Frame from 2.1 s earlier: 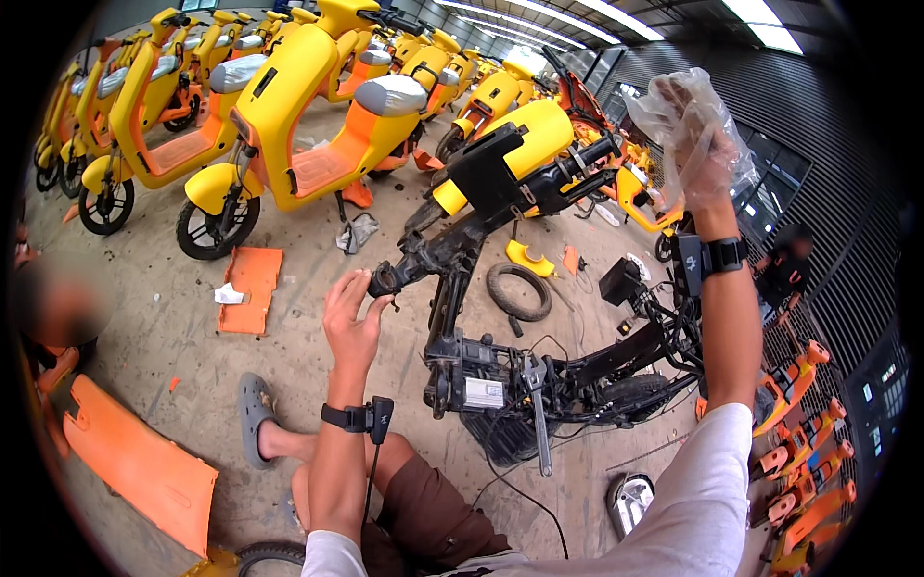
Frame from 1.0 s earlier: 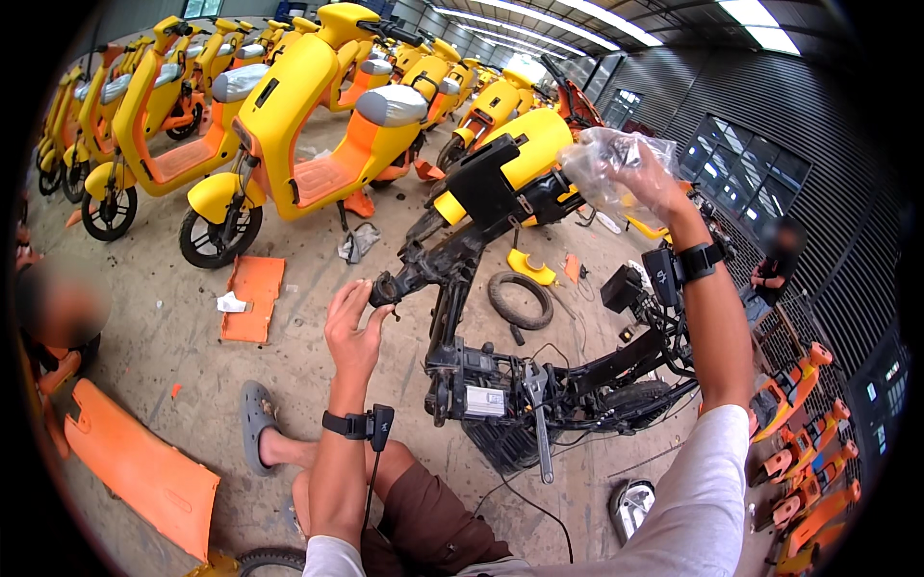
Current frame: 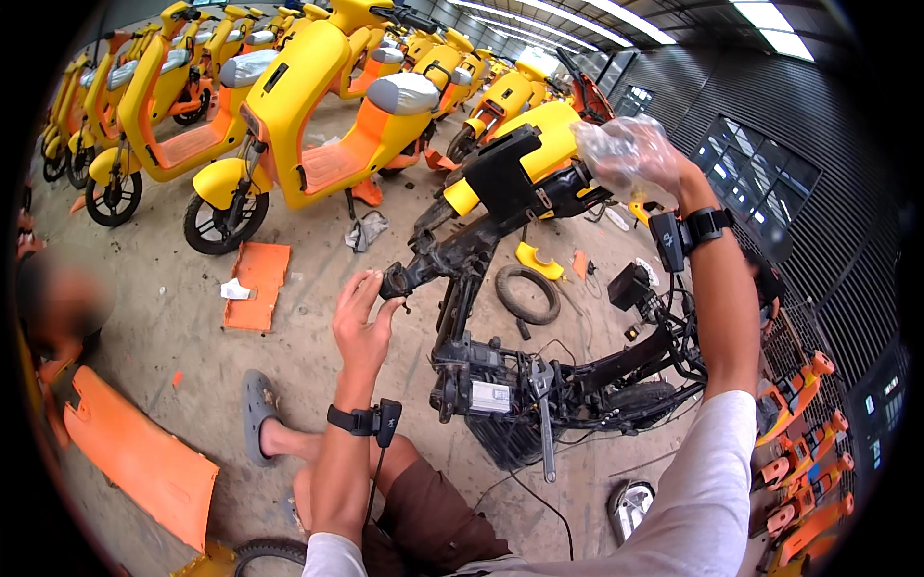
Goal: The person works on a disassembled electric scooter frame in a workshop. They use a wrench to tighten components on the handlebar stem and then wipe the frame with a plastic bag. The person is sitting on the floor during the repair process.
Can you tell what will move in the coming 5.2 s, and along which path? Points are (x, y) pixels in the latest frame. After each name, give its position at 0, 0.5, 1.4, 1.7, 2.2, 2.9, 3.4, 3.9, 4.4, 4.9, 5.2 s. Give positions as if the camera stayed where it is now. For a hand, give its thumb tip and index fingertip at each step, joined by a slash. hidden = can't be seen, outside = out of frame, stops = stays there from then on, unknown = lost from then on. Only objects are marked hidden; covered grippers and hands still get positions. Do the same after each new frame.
clear plastic bag: (624, 153) (628, 156) (626, 159) (622, 156) (627, 157) (630, 163) (629, 165) (625, 160) (617, 159) (607, 146) (602, 147)
right hand: (595, 162)/(599, 139) (593, 164)/(598, 134) (594, 166)/(599, 135) (590, 147)/(598, 132) (604, 162)/(618, 141) (601, 176)/(616, 144) (601, 182)/(615, 136) (595, 166)/(608, 133) (589, 146)/(590, 134) (589, 146)/(580, 128) (583, 153)/(578, 145)

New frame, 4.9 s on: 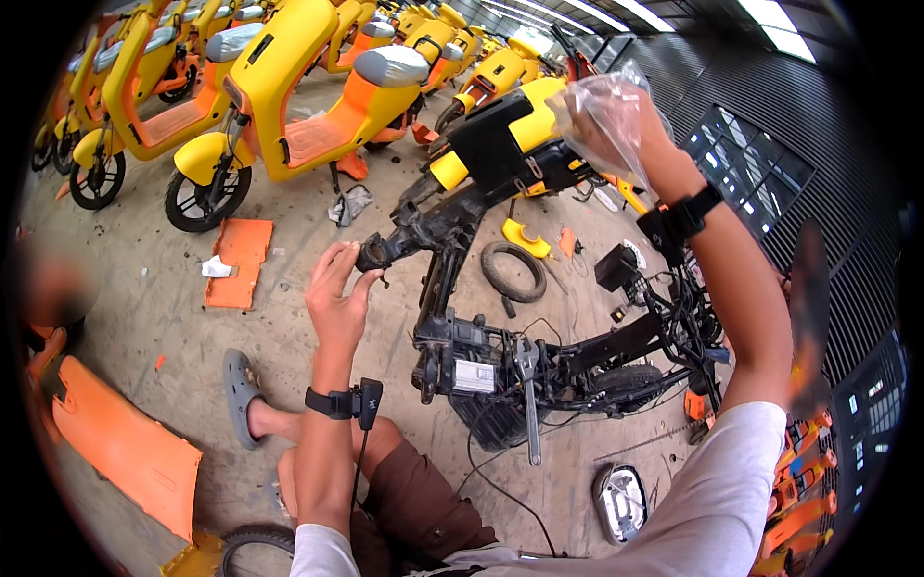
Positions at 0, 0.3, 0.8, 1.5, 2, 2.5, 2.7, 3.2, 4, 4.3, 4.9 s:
clear plastic bag: (603, 118) (598, 120) (611, 121) (619, 137) (619, 138) (602, 133) (606, 108) (592, 113) (595, 112) (602, 133) (602, 121)
right hand: (584, 118)/(575, 99) (577, 125)/(572, 117) (590, 125)/(594, 115) (584, 118)/(588, 110) (579, 111)/(580, 100) (582, 114)/(578, 108) (582, 109)/(588, 99) (572, 117)/(577, 110) (569, 124)/(590, 118) (566, 109)/(586, 115) (566, 117)/(586, 123)

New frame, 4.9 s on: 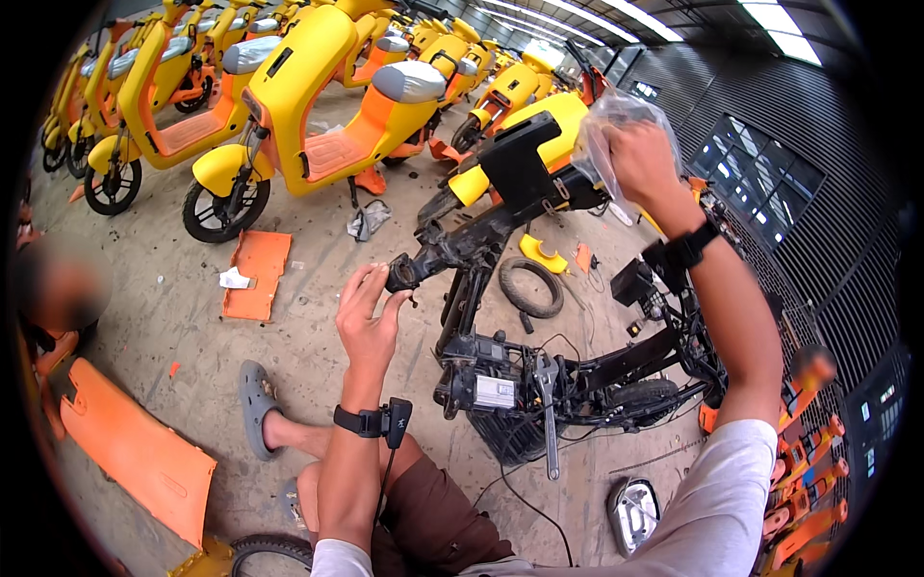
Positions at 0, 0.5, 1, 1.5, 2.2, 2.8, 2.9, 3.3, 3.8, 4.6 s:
clear plastic bag: (624, 141) (620, 146) (609, 138) (603, 137) (598, 136) (583, 126) (583, 127) (596, 128) (613, 138) (615, 138)
left hand: (402, 294)/(388, 269) (398, 297)/(383, 269) (390, 296)/(377, 271) (394, 296)/(378, 271) (391, 300)/(374, 274) (380, 296)/(363, 273) (378, 297)/(362, 274) (358, 298)/(346, 281) (387, 317)/(373, 335) (394, 328)/(381, 332)
right hand: (590, 137)/(608, 142) (595, 145)/(599, 138) (579, 132)/(600, 153) (583, 148)/(592, 149) (582, 144)/(585, 144) (560, 133)/(564, 120) (561, 133)/(565, 121) (573, 138)/(575, 133) (578, 133)/(601, 134) (587, 133)/(602, 130)

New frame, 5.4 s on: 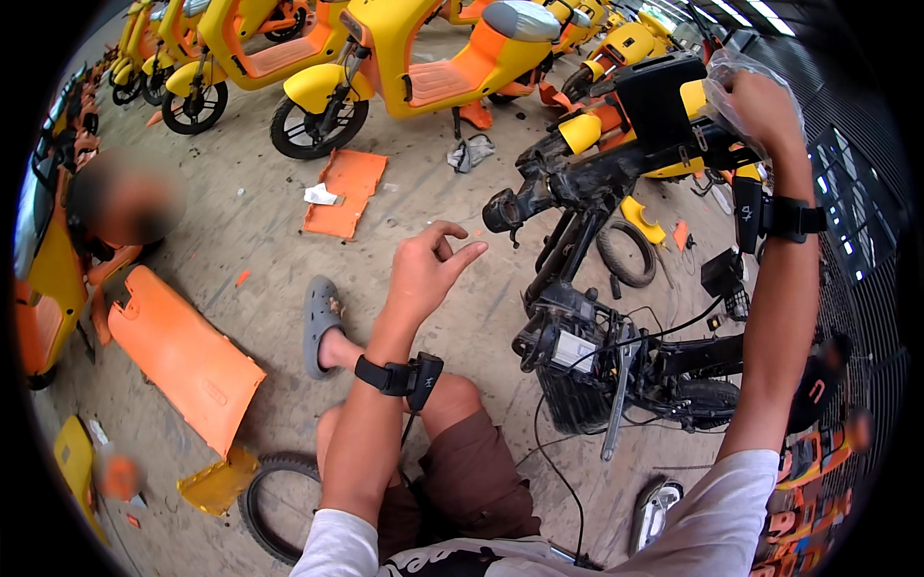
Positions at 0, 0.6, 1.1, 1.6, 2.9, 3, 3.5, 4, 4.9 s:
clear plastic bag: (751, 101) (742, 94) (706, 93) (701, 62) (798, 96) (815, 110) (793, 120) (797, 109) (816, 157)
left hand: (480, 249)/(461, 240) (487, 254)/(465, 231) (463, 264)/(446, 233) (429, 208)/(424, 199) (502, 257)/(486, 209) (505, 256)/(490, 210) (504, 241)/(491, 205) (517, 234)/(502, 201) (515, 231)/(500, 198)
right hand: (721, 93)/(732, 92) (715, 88)/(728, 91) (722, 88)/(731, 93) (665, 66)/(659, 55) (787, 66)/(785, 72) (798, 81)/(794, 85) (799, 97)/(784, 91) (776, 89)/(771, 90) (812, 130)/(798, 132)

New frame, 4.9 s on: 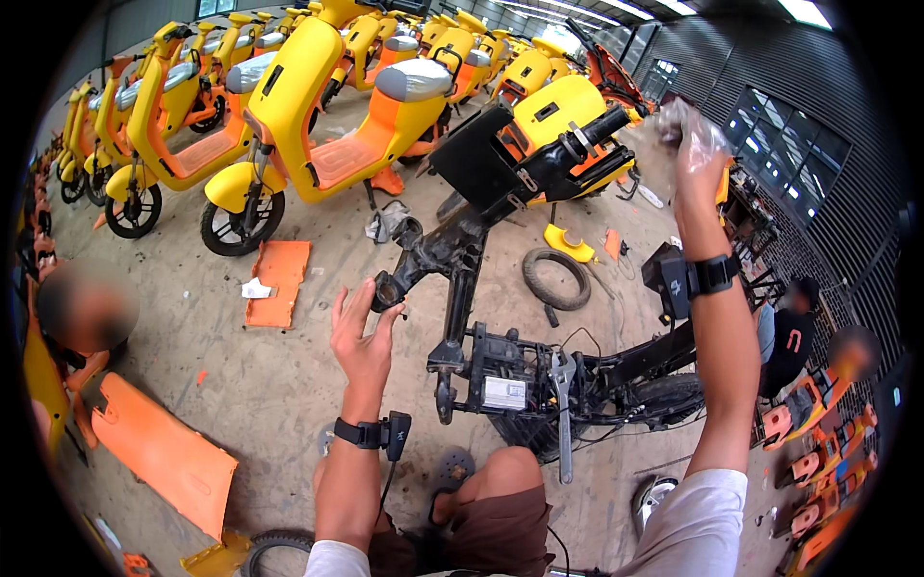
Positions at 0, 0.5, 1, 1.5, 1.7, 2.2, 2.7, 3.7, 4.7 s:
clear plastic bag: (692, 137) (595, 131) (576, 135) (572, 130) (569, 128) (571, 127) (630, 112) (613, 105) (609, 118)
right hand: (681, 111)/(666, 120) (605, 108)/(595, 106) (602, 115)/(582, 110) (598, 113)/(573, 109) (594, 111)/(572, 109) (595, 105)/(580, 101) (594, 117)/(594, 105) (576, 114)/(592, 115) (551, 115)/(585, 120)

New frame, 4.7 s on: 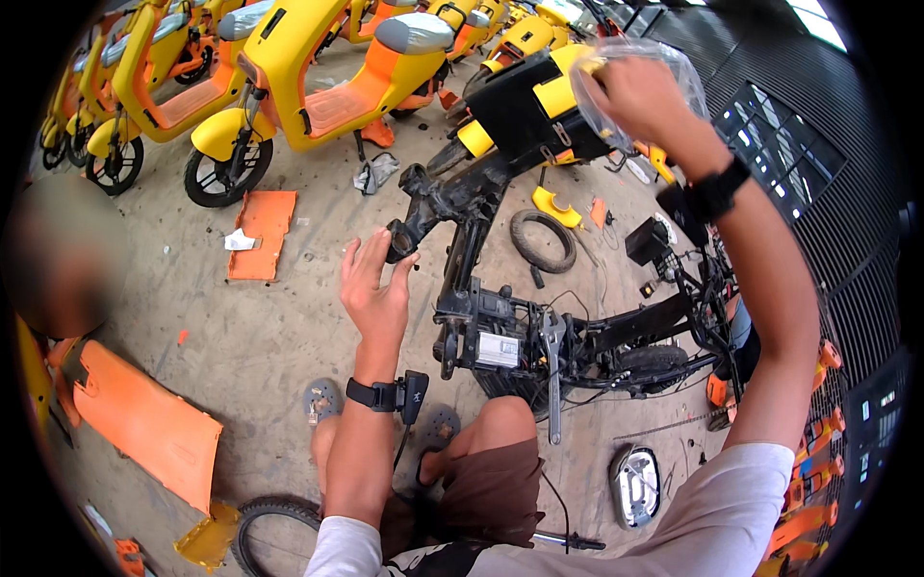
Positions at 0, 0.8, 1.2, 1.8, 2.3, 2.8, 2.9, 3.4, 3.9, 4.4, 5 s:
right hand: (584, 77)/(613, 88) (581, 87)/(604, 95) (576, 76)/(600, 92) (581, 86)/(602, 98) (591, 97)/(601, 97) (599, 74)/(612, 84) (598, 76)/(613, 92) (593, 72)/(612, 87) (590, 81)/(609, 91) (589, 80)/(610, 91) (569, 67)/(605, 87)

